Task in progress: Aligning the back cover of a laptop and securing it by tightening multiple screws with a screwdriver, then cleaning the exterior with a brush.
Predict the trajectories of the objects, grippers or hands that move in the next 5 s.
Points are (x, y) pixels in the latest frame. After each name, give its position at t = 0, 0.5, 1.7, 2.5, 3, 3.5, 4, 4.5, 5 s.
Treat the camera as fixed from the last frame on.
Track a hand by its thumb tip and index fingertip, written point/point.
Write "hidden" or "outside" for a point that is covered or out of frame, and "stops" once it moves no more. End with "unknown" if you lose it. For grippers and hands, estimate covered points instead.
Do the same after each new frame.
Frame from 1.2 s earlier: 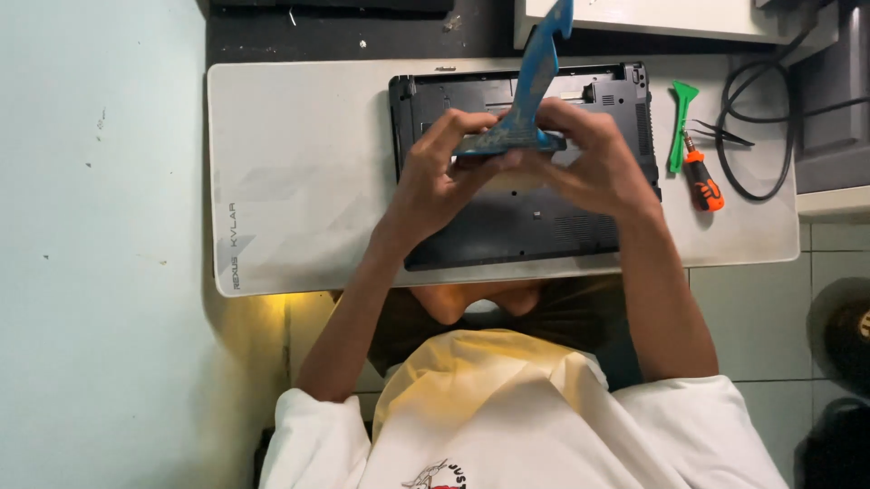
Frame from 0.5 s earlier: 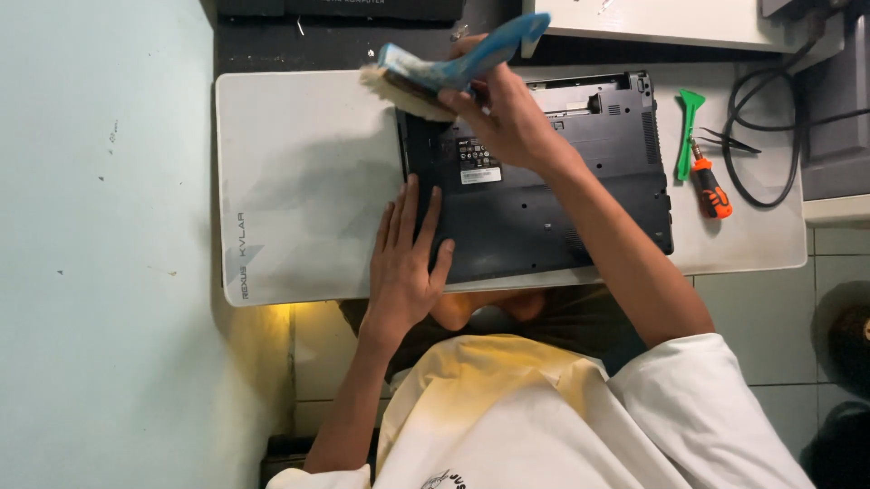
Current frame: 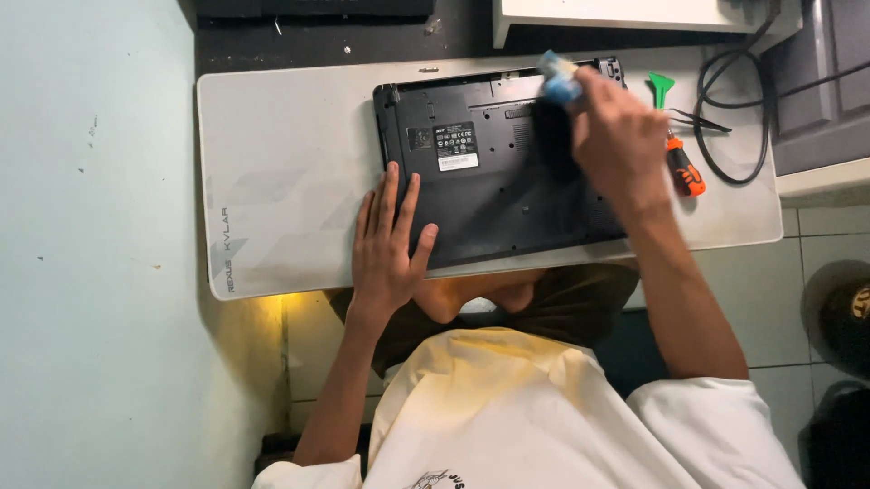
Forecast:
red and black Acer laptop: (508, 162) (508, 162) (508, 162) (508, 162) (508, 162) (502, 209) (531, 245) (500, 158) (489, 176)
blue-handled cleaning brush: (560, 84) (547, 173) (479, 72) (402, 271) (511, 60) (671, 236) (675, 268) (642, 165) (621, 174)
left hand: (433, 226)/(414, 175) (439, 239)/(419, 190) (467, 264)/(458, 212) (420, 302)/(361, 186) (466, 277)/(453, 211) (432, 297)/(455, 291) (401, 348)/(346, 288) (372, 116)/(351, 80) (383, 131)/(351, 110)
right hand: (578, 99)/(575, 77) (538, 193)/(556, 172) (479, 88)/(497, 68) (412, 279)/(412, 249) (517, 68)/(534, 47) (648, 217)/(647, 198) (667, 238)/(671, 182) (629, 135)/(663, 173) (606, 156)/(633, 183)

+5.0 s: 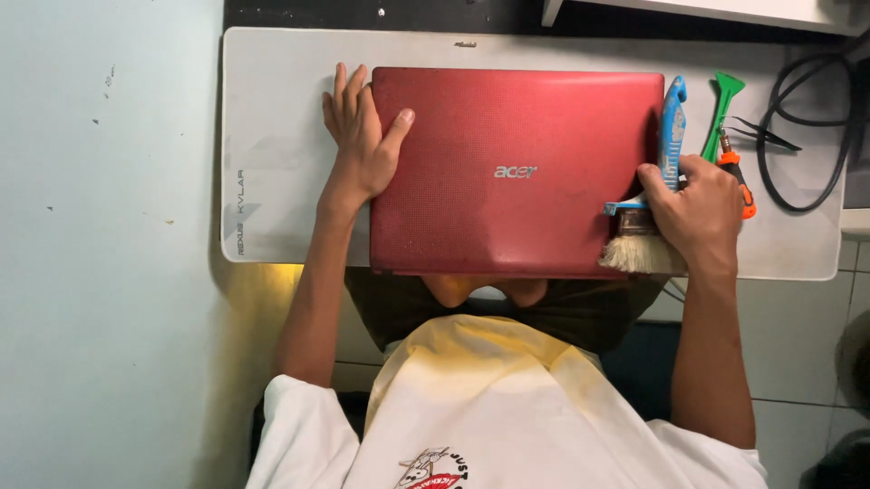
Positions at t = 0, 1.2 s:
blue-handled cleaning brush: (659, 187) (692, 180)
left hand: (407, 112)/(378, 84) (390, 199)/(411, 163)
right hand: (647, 165)/(671, 198) (686, 163)/(708, 159)

